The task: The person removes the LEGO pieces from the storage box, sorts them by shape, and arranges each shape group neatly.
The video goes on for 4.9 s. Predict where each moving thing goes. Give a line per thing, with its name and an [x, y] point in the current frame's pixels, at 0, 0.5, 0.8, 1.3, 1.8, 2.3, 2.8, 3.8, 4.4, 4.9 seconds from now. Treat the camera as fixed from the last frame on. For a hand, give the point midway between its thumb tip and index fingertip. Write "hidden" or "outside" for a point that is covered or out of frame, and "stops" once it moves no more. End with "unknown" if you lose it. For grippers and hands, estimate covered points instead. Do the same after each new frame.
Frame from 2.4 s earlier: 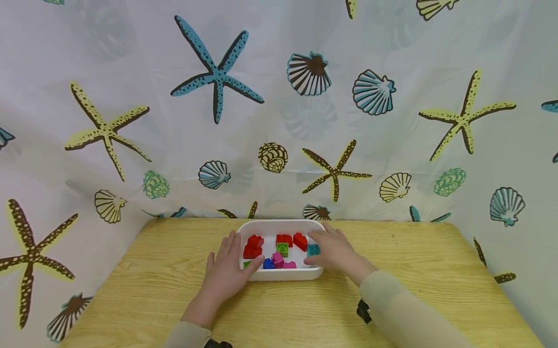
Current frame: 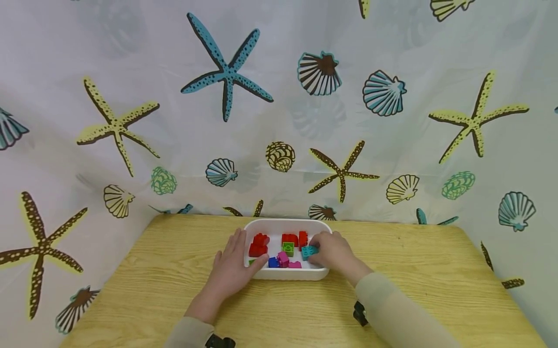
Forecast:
teal LEGO brick: [310, 251] [309, 251] [311, 245] [319, 238] [335, 235] [353, 236] [358, 240] [351, 244] stops
right hand: [292, 246] [291, 244] [293, 239] [300, 232] [315, 230] [330, 230] [335, 234] [328, 237] stops

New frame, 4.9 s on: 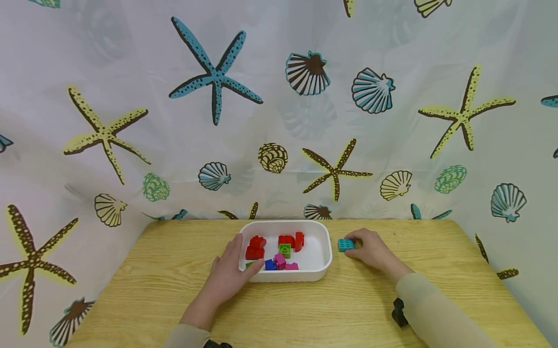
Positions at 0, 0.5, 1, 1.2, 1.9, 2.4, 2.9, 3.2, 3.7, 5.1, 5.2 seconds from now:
right hand: [323, 239] [324, 235] [318, 220] [309, 219] [287, 227] [282, 229] [279, 230] [279, 231] stops

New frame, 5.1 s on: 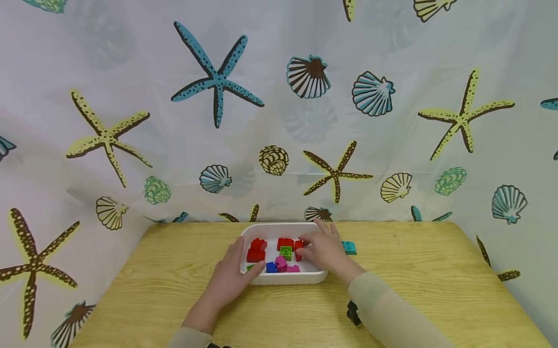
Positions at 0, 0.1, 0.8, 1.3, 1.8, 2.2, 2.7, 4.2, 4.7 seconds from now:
red LEGO brick: [299, 248] [299, 248] [298, 248] [300, 245] [301, 247] [304, 240] [308, 235] [362, 234] [377, 237]
right hand: [282, 238] [282, 237] [281, 239] [282, 240] [282, 239] [285, 233] [286, 229] [336, 227] [349, 230]

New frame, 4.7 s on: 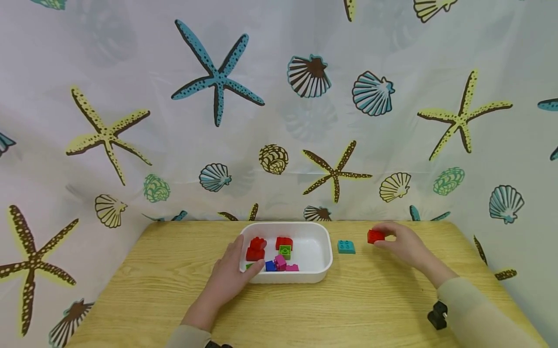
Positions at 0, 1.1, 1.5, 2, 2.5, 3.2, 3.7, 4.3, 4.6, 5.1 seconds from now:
red LEGO brick: [376, 236] [370, 247] stops
right hand: [348, 229] [344, 239] [341, 240] [341, 239] [341, 238] [340, 225] [319, 219] [289, 222] [277, 225] [268, 230]

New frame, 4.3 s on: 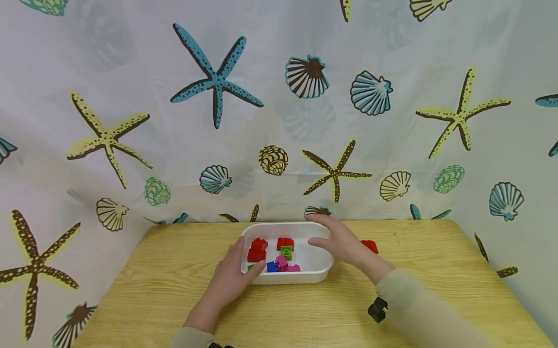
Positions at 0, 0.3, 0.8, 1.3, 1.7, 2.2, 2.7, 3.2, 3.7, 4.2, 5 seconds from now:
red LEGO brick: [285, 243] [285, 243] [285, 243] [285, 243] [285, 243] [288, 241] [291, 241] [293, 244] [293, 243] [291, 241] [298, 232]
right hand: [290, 223] [278, 226] [269, 231] [267, 234] [266, 235] [269, 235] [274, 231] [276, 237] [276, 239] [275, 234] [280, 226]

